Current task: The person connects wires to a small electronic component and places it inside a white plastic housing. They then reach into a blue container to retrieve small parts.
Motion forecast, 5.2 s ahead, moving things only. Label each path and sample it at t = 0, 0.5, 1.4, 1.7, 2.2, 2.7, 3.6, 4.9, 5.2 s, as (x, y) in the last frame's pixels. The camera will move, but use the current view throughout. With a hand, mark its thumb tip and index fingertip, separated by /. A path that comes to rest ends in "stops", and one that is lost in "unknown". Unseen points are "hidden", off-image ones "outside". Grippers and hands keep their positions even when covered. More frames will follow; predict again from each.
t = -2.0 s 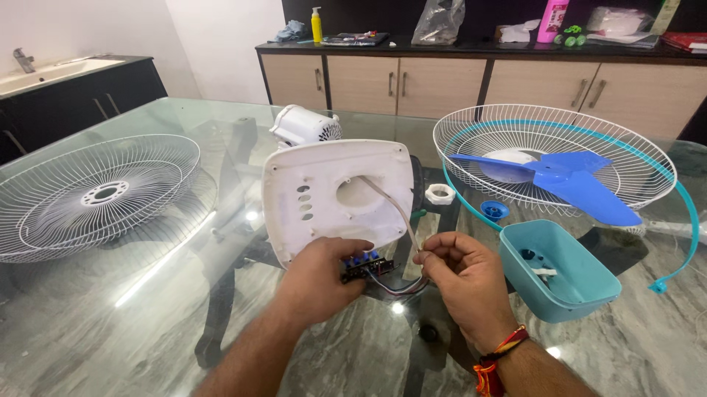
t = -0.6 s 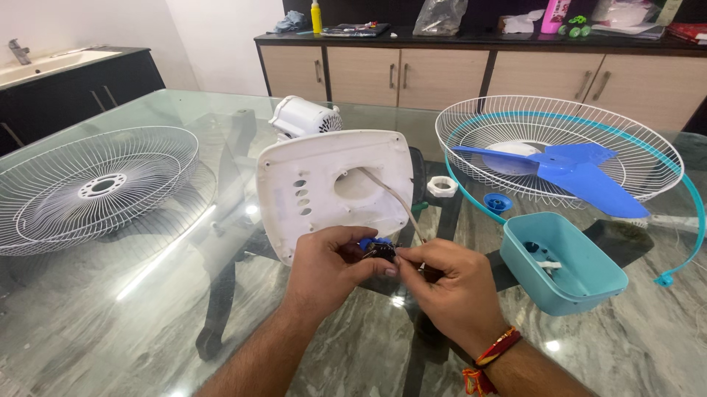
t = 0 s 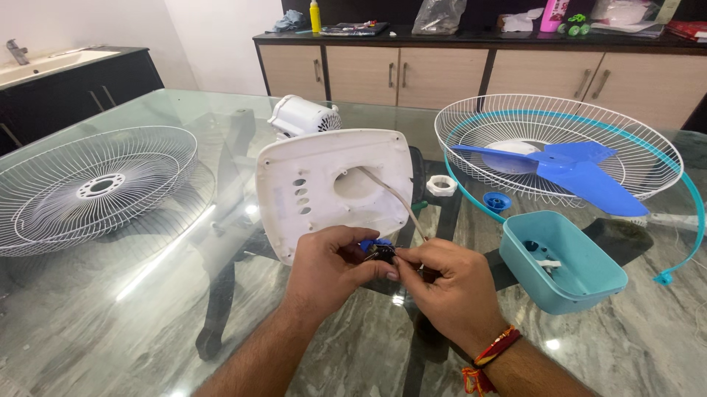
black switch block with blue buttons: (379, 250) (380, 252) (383, 256) (382, 259) (382, 261) (385, 262) (384, 258) (387, 265) (381, 255)
left hand: (391, 271)/(376, 239) (394, 274)/(379, 249) (391, 273)/(390, 247) (392, 274)/(392, 249) (396, 279)/(393, 254) (396, 287)/(390, 252) (392, 282)/(385, 248) (397, 281)/(393, 252) (392, 275)/(383, 244)
right hand: (398, 264)/(396, 254) (399, 265)/(398, 254) (397, 266)/(396, 241) (397, 265)/(396, 251) (401, 268)/(398, 251) (403, 271)/(404, 261) (400, 267)/(403, 259) (408, 280)/(410, 272) (404, 270)/(405, 252)

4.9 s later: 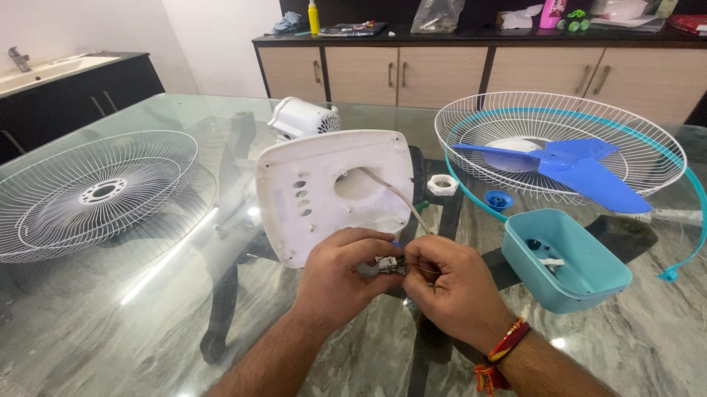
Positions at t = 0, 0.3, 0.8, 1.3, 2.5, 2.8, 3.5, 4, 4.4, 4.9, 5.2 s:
black switch block with blue buttons: (389, 264) (382, 254) (385, 259) (388, 260) (383, 235) (384, 236) (382, 239) (391, 248) (390, 240) (405, 230) (404, 236)
left hand: (399, 279)/(395, 251) (394, 274)/(385, 243) (395, 279)/(388, 248) (396, 282)/(391, 251) (378, 258)/(371, 244) (356, 269)/(361, 205) (373, 252)/(377, 233) (376, 258)/(387, 239) (377, 256)/(381, 225) (277, 198)/(241, 184) (303, 215)/(296, 194)
right hand: (410, 278)/(412, 270) (406, 269)/(406, 251) (404, 270)/(405, 260) (408, 275)/(411, 267) (421, 253)/(410, 228) (421, 256)/(411, 223) (420, 258)/(418, 211) (406, 272)/(399, 236) (405, 265)/(399, 235) (423, 246)/(424, 219) (423, 252)/(423, 226)

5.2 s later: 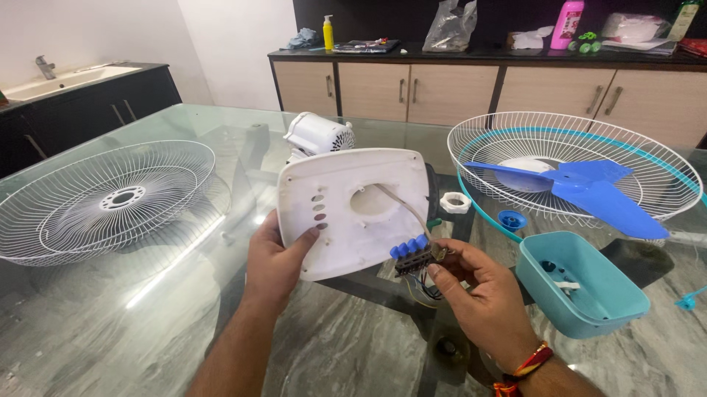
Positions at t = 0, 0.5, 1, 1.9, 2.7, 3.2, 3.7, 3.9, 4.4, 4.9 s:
black switch block with blue buttons: (415, 256) (386, 241) (336, 220) (330, 222) (329, 220) (330, 217) (333, 220) stops
left hand: (316, 231)/(310, 210) (316, 220)/(317, 207) (314, 223)/(315, 208) (307, 214)/(318, 216) (304, 210)/(315, 211) (309, 211)/(321, 214) (317, 218)/(323, 217) stops
right hand: (435, 272)/(434, 246) (402, 252)/(401, 234) (335, 214)/(348, 207) (337, 218)/(339, 208) (332, 218)/(334, 204) (333, 216)/(335, 205) (344, 233)/(339, 213) (349, 234)/(346, 218) (346, 248)/(342, 227) (347, 254)/(343, 228)

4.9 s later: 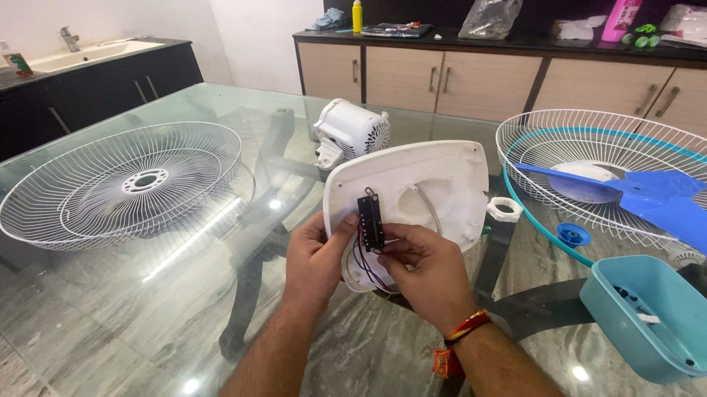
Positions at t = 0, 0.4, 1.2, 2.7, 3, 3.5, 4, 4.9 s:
black switch block with blue buttons: (371, 223) (370, 222) (375, 219) (381, 227) (378, 222) (405, 216) stops
white plastic fan base housing: (405, 213) (404, 212) (409, 213) (411, 219) (404, 215) (427, 204) (432, 211) (432, 211)
left hand: (351, 218)/(361, 217) (350, 217)/(360, 217) (357, 225)/(363, 216) (351, 233)/(358, 214) (348, 224)/(349, 206) (369, 221)/(339, 183) (393, 236)/(375, 192) (458, 280)/(470, 253)
right hand: (383, 258)/(380, 230) (381, 257)/(379, 230) (382, 243)/(384, 207) (511, 226)/(508, 218) (615, 275)/(611, 270) (618, 296)/(600, 281) (622, 303)/(591, 287) (586, 259)/(574, 248)

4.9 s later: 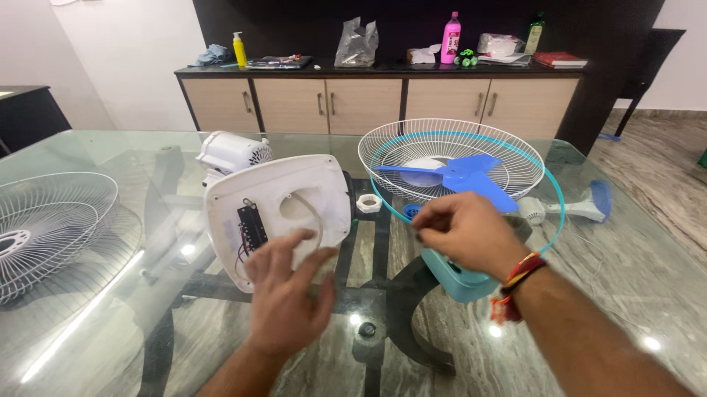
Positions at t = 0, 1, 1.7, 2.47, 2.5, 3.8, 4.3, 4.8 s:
teal plastic container: (464, 268) (464, 268) (418, 260) (414, 267) stops
left hand: (328, 278)/(331, 251) (368, 287)/(350, 256) (395, 304)/(367, 222) (403, 301)/(383, 237) (403, 302)/(382, 237) (395, 300)/(377, 238) stops
right hand: (423, 235)/(416, 228) (394, 233)/(389, 220) (419, 305)/(408, 291) (417, 276)/(407, 259) (414, 278)/(404, 260) (422, 271)/(408, 271) (421, 279)/(412, 269) (410, 260)/(405, 259)

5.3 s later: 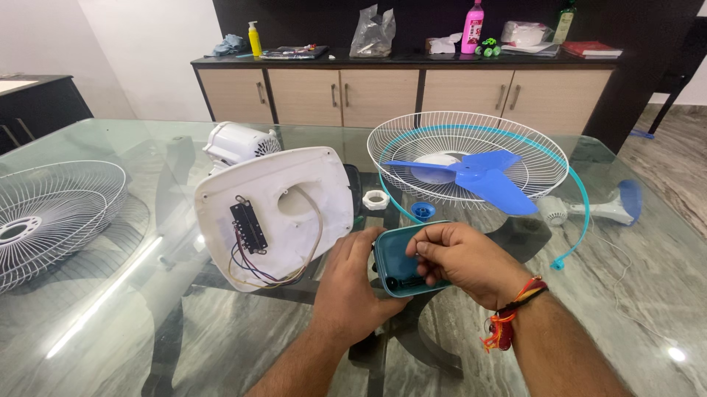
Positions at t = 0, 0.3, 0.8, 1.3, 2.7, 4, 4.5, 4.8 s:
right hand: (418, 244)/(409, 258) (420, 236)/(414, 245) (421, 240)/(416, 239) (413, 267)/(405, 261) (407, 276)/(403, 264) (425, 268)/(425, 256) (412, 280)/(405, 270) (416, 281)/(400, 278)

